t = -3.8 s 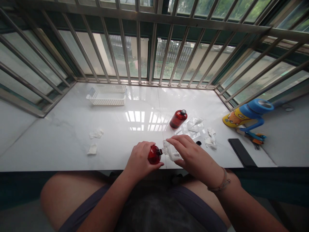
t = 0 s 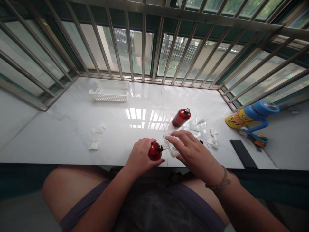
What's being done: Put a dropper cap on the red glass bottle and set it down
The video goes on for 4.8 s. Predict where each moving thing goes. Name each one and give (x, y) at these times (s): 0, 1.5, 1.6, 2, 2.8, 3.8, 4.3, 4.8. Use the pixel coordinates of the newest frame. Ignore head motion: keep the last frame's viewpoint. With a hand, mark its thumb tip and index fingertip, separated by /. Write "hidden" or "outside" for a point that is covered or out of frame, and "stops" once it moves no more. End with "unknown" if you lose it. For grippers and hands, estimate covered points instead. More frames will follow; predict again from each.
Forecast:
clear square glass bottle: (171, 146) (171, 145) (171, 145) (171, 144) (170, 142) (168, 139) (167, 137) (167, 136)

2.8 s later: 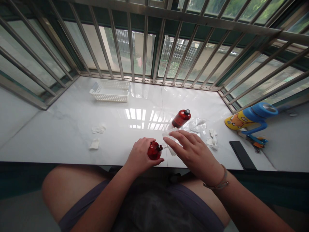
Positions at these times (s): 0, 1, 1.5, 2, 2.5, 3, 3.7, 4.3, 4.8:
clear square glass bottle: (170, 142) (169, 139) (168, 138) (168, 136) (167, 135) (167, 134) (166, 133) stops

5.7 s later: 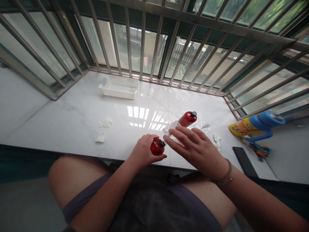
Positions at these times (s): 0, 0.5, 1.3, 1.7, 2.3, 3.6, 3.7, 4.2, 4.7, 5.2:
red glass bottle: (157, 147) (157, 147) (147, 135) (160, 112) stops
clear square glass bottle: (171, 130) (169, 130) (187, 147) (190, 146) (187, 145) stops
left hand: (166, 157)/(159, 139) (166, 157)/(158, 139) (158, 143)/(150, 127) (170, 115)/(162, 104) (169, 118)/(158, 102) (110, 125)/(107, 122) (111, 125)/(108, 121) (123, 139)/(117, 136) (119, 154)/(115, 151) (130, 156)/(125, 155)
right hand: (178, 144)/(165, 138) (175, 144)/(162, 138) (185, 152)/(192, 139) (187, 150)/(195, 140) (199, 154)/(203, 145) (205, 151)/(205, 150) (205, 151)/(205, 150) (217, 143)/(221, 142) (218, 148)/(218, 145) (216, 137)/(217, 137)

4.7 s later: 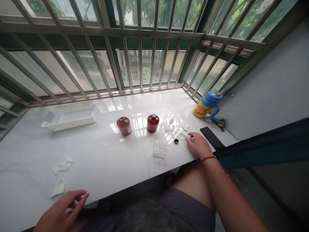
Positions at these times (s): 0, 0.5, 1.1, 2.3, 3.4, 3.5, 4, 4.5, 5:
clear square glass bottle: (159, 150) (159, 150) (159, 150) (160, 151) (172, 149) (175, 148) (189, 153) (188, 154) (168, 154)
white tissue piece: (185, 127) (186, 129) (172, 134) (114, 140) (143, 175) (142, 170) (163, 151) (139, 140) (86, 153)
left hand: (86, 200)/(84, 196) (97, 197)/(95, 195) (116, 188)/(116, 189) (112, 145)/(117, 140) (138, 186)/(144, 174) (141, 181)/(145, 169) (164, 162)/(165, 151) (142, 149)/(141, 140) (88, 156)/(87, 152)
right hand: (188, 138)/(188, 135) (184, 129)/(186, 127) (176, 135)/(176, 137) (159, 156)/(165, 143) (167, 152)/(179, 143) (169, 150)/(182, 143) (182, 156)/(196, 149) (182, 158)/(194, 150) (167, 157)/(174, 145)

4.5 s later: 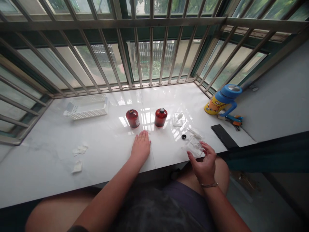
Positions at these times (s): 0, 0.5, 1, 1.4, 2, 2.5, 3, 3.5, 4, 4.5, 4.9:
red glass bottle: (133, 118) (133, 118) (133, 118) (133, 118) (132, 117) (136, 137) (145, 154) (147, 157) stops
clear square glass bottle: (195, 148) (175, 146) (158, 142) (155, 140) stops
small black cap: (184, 137) (184, 137) (184, 137) (184, 137) (180, 140) (164, 150) (146, 154) (142, 154) (143, 156) (143, 157) (146, 156)
white tissue piece: (146, 132) (99, 140) (94, 142) stops
left hand: (149, 142)/(148, 133) (100, 143)/(100, 140) (132, 155)/(133, 156) (158, 150)/(155, 137) (140, 118)/(125, 108) (144, 141)/(136, 129) (148, 162)/(143, 145) (152, 163)/(145, 147) stops
right hand: (189, 152)/(202, 145) (173, 151)/(181, 140) (163, 148)/(166, 133) (183, 139)/(185, 134) (180, 142)/(181, 137) (166, 153)/(163, 146) (150, 158)/(145, 147) (147, 161)/(147, 148) (149, 159)/(150, 147) (146, 165)/(149, 148) (150, 163)/(152, 149)

